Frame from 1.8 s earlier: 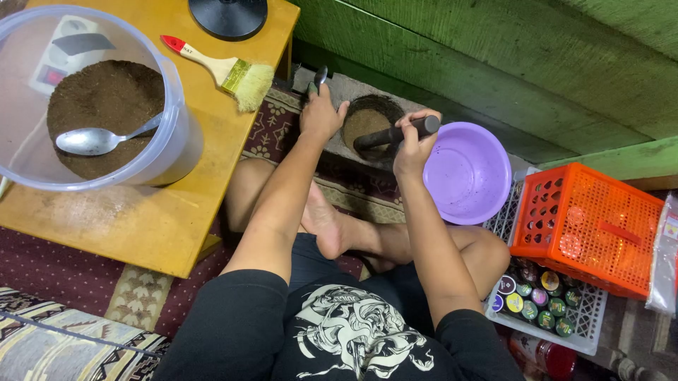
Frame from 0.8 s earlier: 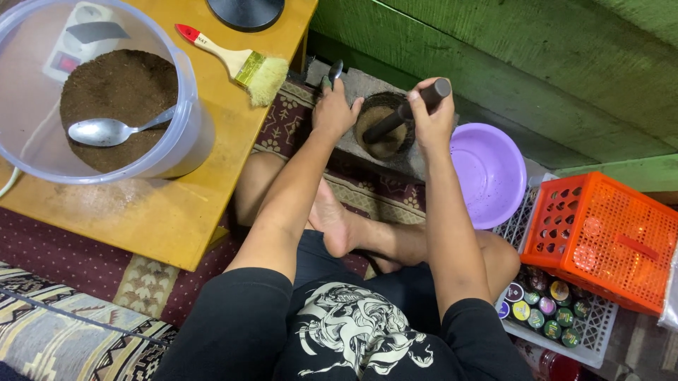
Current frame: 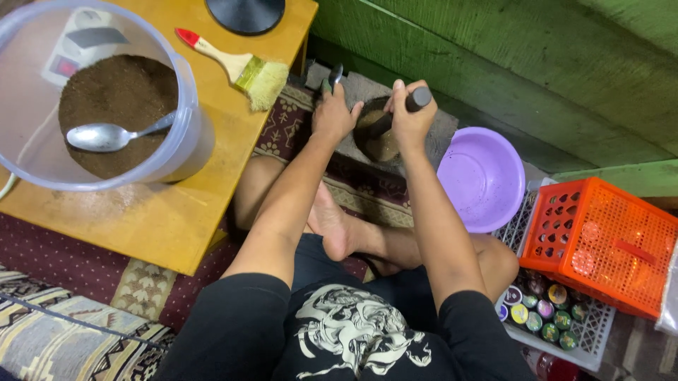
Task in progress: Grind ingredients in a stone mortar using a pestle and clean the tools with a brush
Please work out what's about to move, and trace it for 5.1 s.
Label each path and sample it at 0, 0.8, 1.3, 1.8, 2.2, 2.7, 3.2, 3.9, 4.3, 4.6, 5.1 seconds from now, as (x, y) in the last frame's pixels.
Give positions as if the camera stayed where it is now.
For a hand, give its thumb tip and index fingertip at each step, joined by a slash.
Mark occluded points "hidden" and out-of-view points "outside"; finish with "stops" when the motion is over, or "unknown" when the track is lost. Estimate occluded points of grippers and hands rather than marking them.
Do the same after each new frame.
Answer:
dark cylindrical pestle: (395, 115) (408, 111) (416, 120) (418, 120) (423, 125) (413, 134) (411, 154) (405, 145) (423, 167) (437, 171) (431, 150)
right hand: (398, 81)/(399, 99) (421, 71)/(418, 92) (435, 82)/(429, 102) (432, 83)/(426, 104) (435, 94)/(429, 114) (423, 106)/(419, 125) (421, 136)/(424, 154) (414, 128)/(414, 146) (465, 159)/(460, 174) (488, 170)/(475, 184) (457, 124)/(452, 143)

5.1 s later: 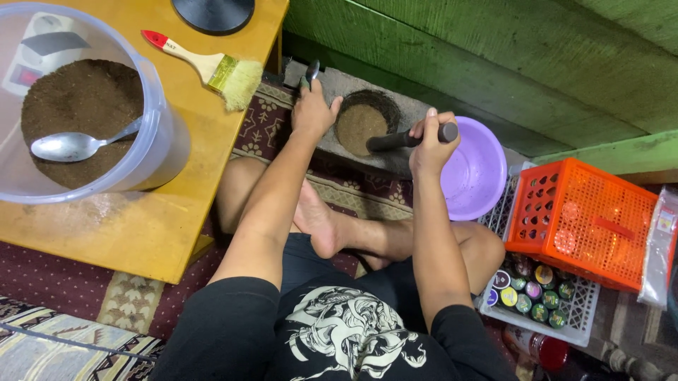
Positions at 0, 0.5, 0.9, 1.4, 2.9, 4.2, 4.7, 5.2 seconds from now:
dark cylindrical pestle: (410, 139) (389, 125) (377, 123) (368, 124) (385, 111) (394, 156) (366, 168) (363, 167)
right hand: (433, 111)/(430, 129) (402, 94)/(399, 116) (387, 92)/(384, 115) (374, 90)/(371, 113) (393, 76)/(392, 97) (410, 153)/(407, 167) (347, 190)/(351, 195) (331, 197)/(338, 205)

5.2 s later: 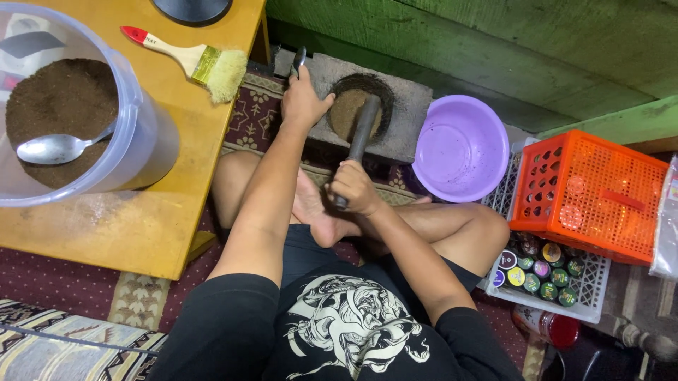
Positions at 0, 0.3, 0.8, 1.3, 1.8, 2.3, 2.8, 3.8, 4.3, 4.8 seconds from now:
dark cylindrical pestle: (357, 150) (381, 134) (398, 101) (388, 112) (394, 110) (391, 104) (376, 107) (374, 112) (368, 108) (366, 114)
left hand: (329, 96)/(298, 64) (329, 96)/(300, 65) (334, 96)/(303, 70) (332, 97)/(303, 73) (334, 99)/(308, 81) stops
right hand: (327, 183)/(334, 191) (381, 143)/(384, 152) (407, 65)/(406, 88) (397, 78)/(394, 102) (403, 78)/(399, 99) (401, 69)/(398, 92) (382, 73)/(380, 97) (379, 79)/(378, 102) (373, 80)/(372, 103) (369, 89)/(371, 111)

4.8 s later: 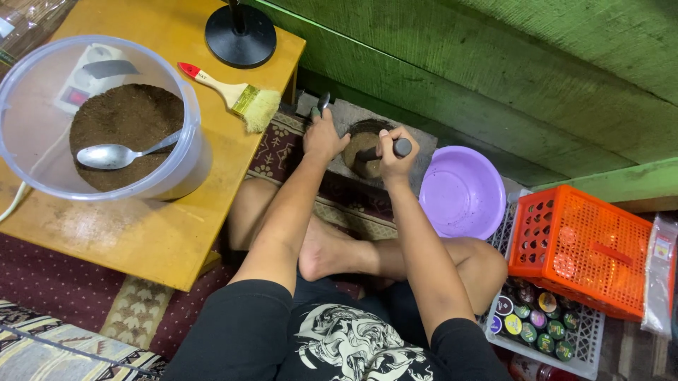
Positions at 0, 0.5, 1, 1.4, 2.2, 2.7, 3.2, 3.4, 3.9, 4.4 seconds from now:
dark cylindrical pestle: (380, 151) (381, 150) (380, 147) (388, 147) (395, 186) (393, 179) (390, 173) (393, 166) (397, 159) (389, 152)
small metal spoon: (323, 105) (323, 107) (323, 107) (322, 108) (313, 134) (319, 120) (318, 119) (316, 119) (320, 114) (320, 113)
left hand: (348, 136)/(327, 120) (347, 136)/(326, 120) (348, 136)/(324, 115) (349, 139)/(322, 117) (345, 163)/(318, 148) (344, 152)/(316, 129) (344, 150)/(319, 131) (345, 150)/(320, 135) (347, 144)/(323, 127) (347, 144)/(324, 128)
right hand: (385, 130)/(385, 149) (387, 125)/(384, 145) (382, 122)/(381, 140) (390, 121)/(391, 140) (392, 169)/(396, 188) (390, 159)/(391, 175) (386, 153)/(385, 169) (395, 142)/(392, 160) (403, 131)/(401, 150) (389, 124)/(389, 142)

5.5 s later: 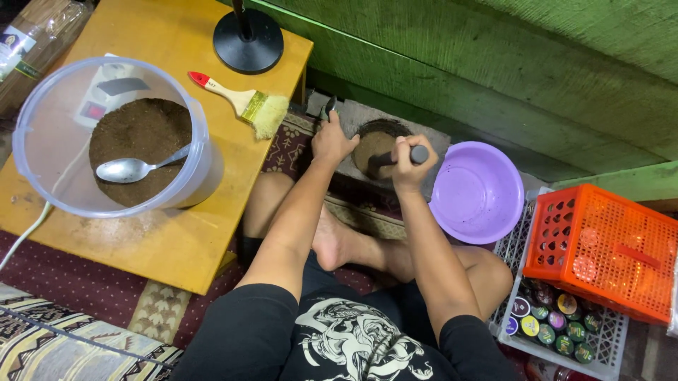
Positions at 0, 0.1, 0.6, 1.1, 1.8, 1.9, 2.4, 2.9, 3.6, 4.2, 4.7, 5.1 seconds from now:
dark cylindrical pestle: (396, 158) (401, 159) (409, 164) (415, 162) (403, 144) (396, 139) (398, 131) (419, 138) (417, 166) (414, 162) (416, 151) (414, 144)
right hand: (402, 137)/(401, 156) (409, 138)/(406, 158) (413, 142)/(415, 161) (425, 141)/(424, 158) (414, 125)/(417, 141) (403, 120)/(403, 137) (404, 110)/(404, 126) (430, 117)/(429, 133) (429, 145)/(426, 163) (426, 138)/(422, 158) (427, 125)/(423, 143) (423, 116)/(420, 136)

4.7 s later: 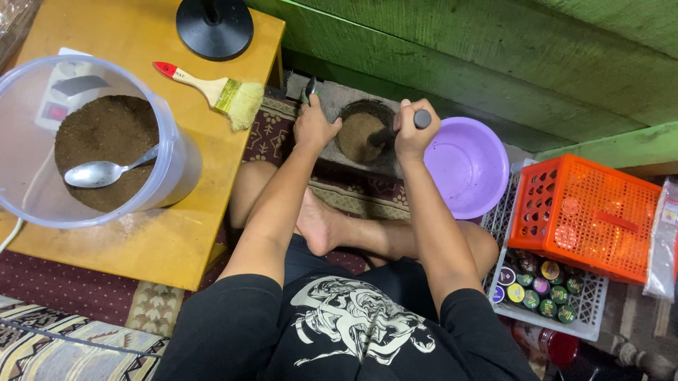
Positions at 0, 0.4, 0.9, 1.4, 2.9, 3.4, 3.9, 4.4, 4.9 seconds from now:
dark cylindrical pestle: (397, 129) (395, 123) (384, 159) (368, 173) (365, 170) (343, 94) (326, 90) (323, 86) (324, 85)
small metal spoon: (310, 91) (312, 90) (313, 84) (341, 131) (438, 140) (421, 147) stops
left hand: (337, 120)/(311, 101) (338, 121)/(311, 99) (334, 103)/(316, 97) (334, 135)/(347, 116) (377, 192)/(376, 179) (338, 53)/(334, 58) (313, 50)/(310, 63) (317, 45)/(293, 52) (313, 49)/(295, 43)
right hand: (407, 101)/(404, 121) (403, 93)/(400, 114) (377, 162)/(381, 175) (349, 198)/(356, 195) (425, 153)/(439, 145) (418, 157)/(429, 143) stops

